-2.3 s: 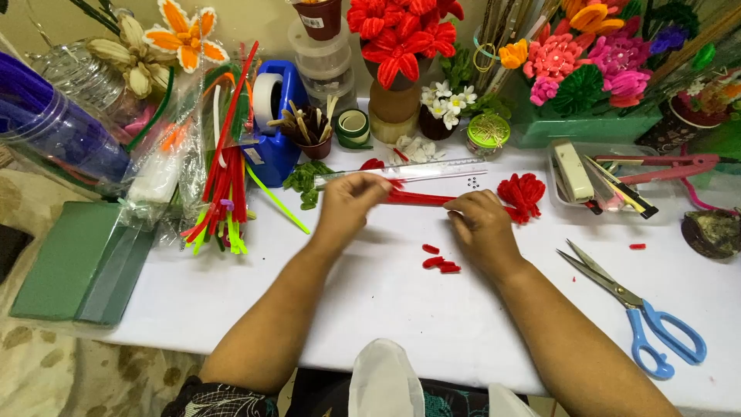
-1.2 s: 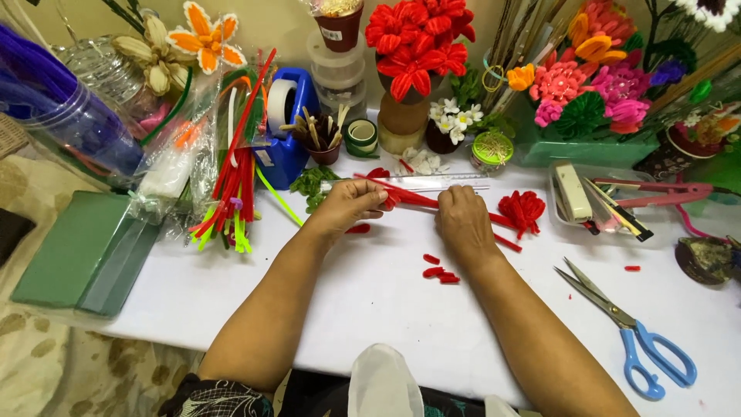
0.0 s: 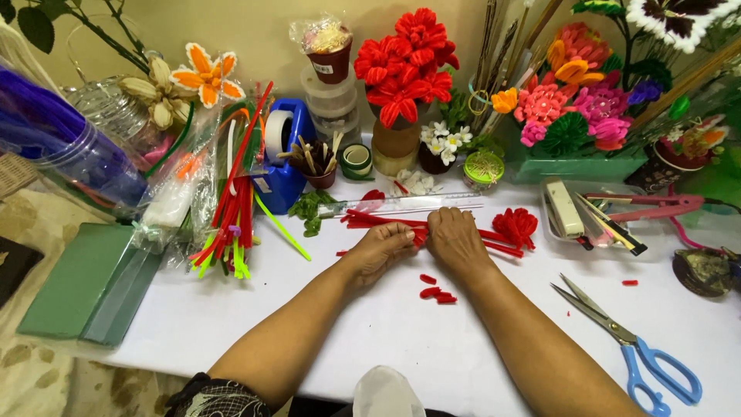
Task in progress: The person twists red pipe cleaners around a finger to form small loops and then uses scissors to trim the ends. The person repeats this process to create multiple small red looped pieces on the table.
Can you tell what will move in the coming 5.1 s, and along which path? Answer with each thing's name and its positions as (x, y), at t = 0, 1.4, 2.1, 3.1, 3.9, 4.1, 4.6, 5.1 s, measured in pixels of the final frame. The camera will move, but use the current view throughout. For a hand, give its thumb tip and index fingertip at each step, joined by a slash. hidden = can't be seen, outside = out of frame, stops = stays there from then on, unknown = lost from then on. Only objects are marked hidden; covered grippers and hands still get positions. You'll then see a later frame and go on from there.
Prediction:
small red looped pipe-cleaner petal: (419, 235) (427, 241) (377, 203) (403, 239) (418, 246) stops
single long red pipe cleaner: hidden hidden (472, 232) (485, 269) (473, 267) (473, 267) (473, 257) (470, 263)
left hand: (414, 234)/(414, 234) (422, 239)/(421, 239) (374, 203)/(374, 204) (407, 229)/(407, 228) (415, 245)/(420, 209) (417, 249)/(427, 215) (424, 253)/(419, 246) (425, 250)/(426, 239)
right hand: (432, 236)/(437, 226) (438, 223)/(438, 223) (474, 227)/(456, 214) (436, 242)/(432, 245) (430, 248)/(425, 239) (430, 248)/(425, 248) (436, 238)/(433, 241) (431, 243)/(427, 246)

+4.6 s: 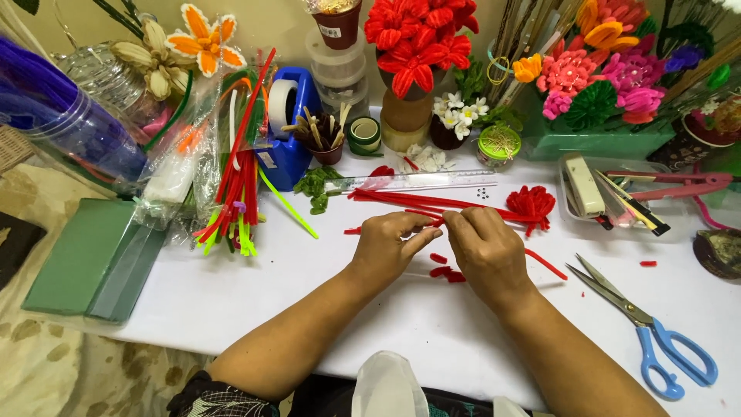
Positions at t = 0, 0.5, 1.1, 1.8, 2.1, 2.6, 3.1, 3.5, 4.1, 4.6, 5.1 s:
small red looped pipe-cleaner petal: (433, 225) (432, 222) (431, 223) (437, 238) (433, 236) (424, 238) (422, 235) (421, 233) (422, 243) (424, 258) (424, 252)
single long red pipe cleaner: (490, 234) (486, 241) (481, 245) (496, 246) (498, 250) (495, 256) (487, 257) (497, 254) (516, 230) (490, 231) (501, 221)
left hand: (437, 230)/(433, 223) (439, 226)/(440, 215) (436, 225)/(437, 221) (434, 238)/(437, 239) (429, 239)/(431, 237) (424, 244)/(428, 236) (434, 239)/(435, 232) (426, 238)/(426, 237) (424, 244)/(428, 243) (434, 250)/(433, 256) (435, 239)/(436, 251)
right hand: (452, 215)/(448, 218) (446, 220)/(441, 223) (445, 226)/(436, 221) (440, 253)/(434, 230) (441, 244)/(434, 229) (442, 240)/(439, 238) (442, 239)/(437, 236) (438, 240)/(434, 235) (462, 237)/(455, 238) (454, 247)/(451, 242) (448, 243)/(445, 242)

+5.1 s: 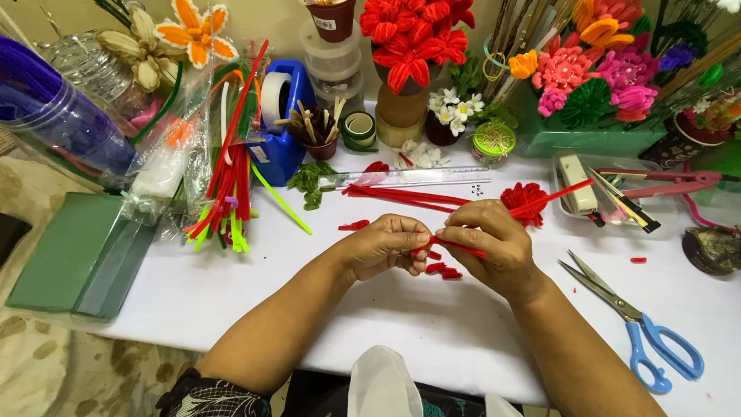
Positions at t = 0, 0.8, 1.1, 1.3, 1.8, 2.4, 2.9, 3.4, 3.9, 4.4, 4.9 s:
small red looped pipe-cleaner petal: (418, 248) (426, 237) (429, 233) (422, 242) (431, 238) (433, 230) (433, 239) (434, 237) (433, 223) stops
single long red pipe cleaner: (496, 218) (482, 231) (512, 233) (509, 228) (500, 244) (487, 237) (494, 242) (459, 242) (450, 228) (449, 230) (445, 238)
left hand: (429, 236)/(430, 248) (442, 232)/(443, 228) (412, 197)/(440, 239) (424, 219)/(436, 252) (438, 241)/(437, 240) (440, 238)/(433, 218) (435, 225)/(429, 229) (436, 241)/(437, 233) (437, 221)/(436, 220) (442, 221)/(439, 219) (445, 231)/(438, 226)
right hand: (443, 239)/(440, 238) (449, 238)/(444, 237) (459, 229)/(450, 226) (445, 236)/(440, 237) (450, 237)/(443, 235) (448, 227)/(447, 229) (440, 234)/(444, 237) (442, 227)/(439, 230) (437, 224)/(434, 219) (437, 221)/(437, 215) (436, 227)/(435, 219)

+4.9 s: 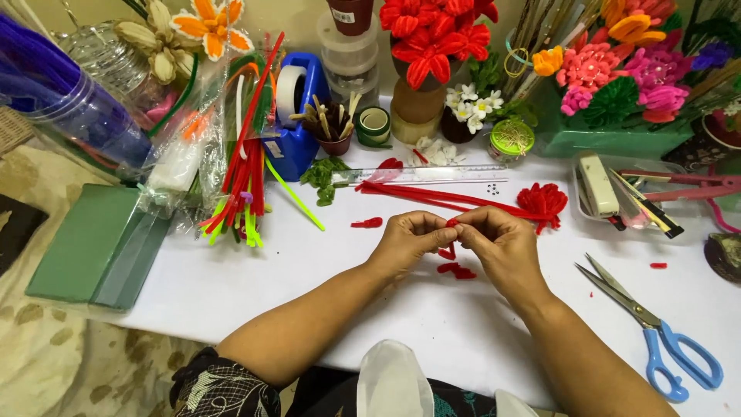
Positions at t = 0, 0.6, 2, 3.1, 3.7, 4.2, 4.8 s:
single long red pipe cleaner: (461, 240) (463, 246) (454, 250) (454, 241) (455, 247) (456, 246) (490, 276)
left hand: (462, 233)/(454, 228) (454, 229)/(452, 222) (449, 222)/(445, 217) (448, 225)/(444, 214) (447, 222)/(444, 212) (445, 219)/(443, 210) (451, 225)/(446, 201)
right hand: (453, 229)/(452, 220) (454, 229)/(458, 220) (451, 231)/(452, 220) (438, 240)/(439, 226) (453, 233)/(447, 221) stops

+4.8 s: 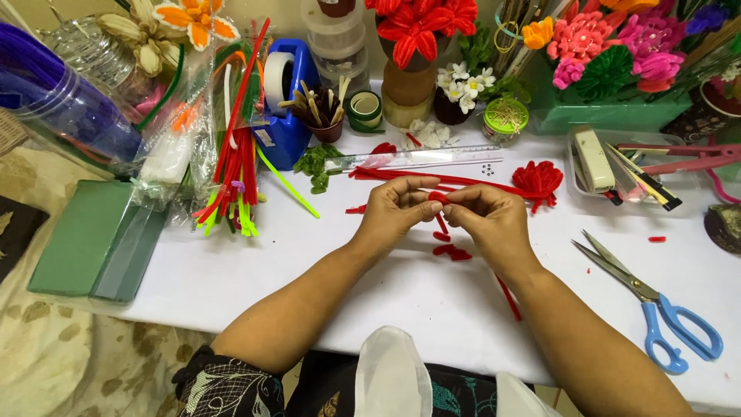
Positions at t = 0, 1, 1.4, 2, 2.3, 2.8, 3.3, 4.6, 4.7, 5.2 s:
small red looped pipe-cleaner petal: (439, 200) (441, 232) (439, 231) (428, 194) (434, 197) (440, 197) (435, 200) (438, 197) (440, 199) (443, 203)
single long red pipe cleaner: (483, 254) (498, 271) (494, 262) (488, 189) (496, 184) (473, 142) (492, 164) (458, 109) (480, 119) (482, 128)
left hand: (442, 205)/(437, 182) (435, 226)/(438, 224) (437, 225)/(435, 226) (426, 186)/(426, 188) (430, 189)/(431, 195) (437, 195)/(437, 202) (431, 200)/(431, 199) (435, 192)/(433, 187) (440, 195)/(439, 187) (440, 208)/(439, 202)
right hand: (444, 212)/(447, 198) (437, 231)/(437, 234) (443, 228)/(444, 229) (442, 217)/(444, 211) (447, 212)/(442, 210) (438, 216)/(439, 210) (438, 212)/(439, 216) (447, 198)/(446, 206) (445, 200)/(444, 207) (441, 204)/(444, 199)

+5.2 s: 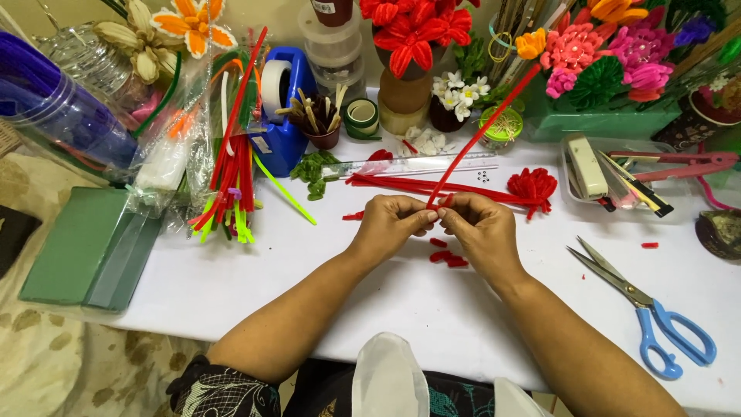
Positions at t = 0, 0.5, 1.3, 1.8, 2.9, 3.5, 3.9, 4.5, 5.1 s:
small red looped pipe-cleaner petal: (440, 210) (438, 217) (435, 227) (434, 226) (410, 250) (409, 234) (412, 232) (408, 236) (412, 217)
single long red pipe cleaner: (478, 136) (470, 140) (478, 147) (478, 151) (493, 205) (498, 207) (501, 208) (502, 210) (507, 205)
left hand: (437, 214)/(436, 209) (436, 217)/(435, 213) (438, 221)/(441, 219) (437, 220)/(440, 222) (413, 255)/(412, 258) (414, 230)/(418, 233) (413, 234)/(414, 236) (412, 231)/(415, 238) (411, 217)/(415, 223)
right hand: (439, 211)/(441, 206) (447, 214)/(447, 207) (438, 218)/(439, 202) (437, 214)/(442, 199) (421, 252)/(413, 239) (426, 229)/(419, 227) (424, 226)/(419, 226) (424, 227)/(422, 232) (433, 216)/(433, 209)

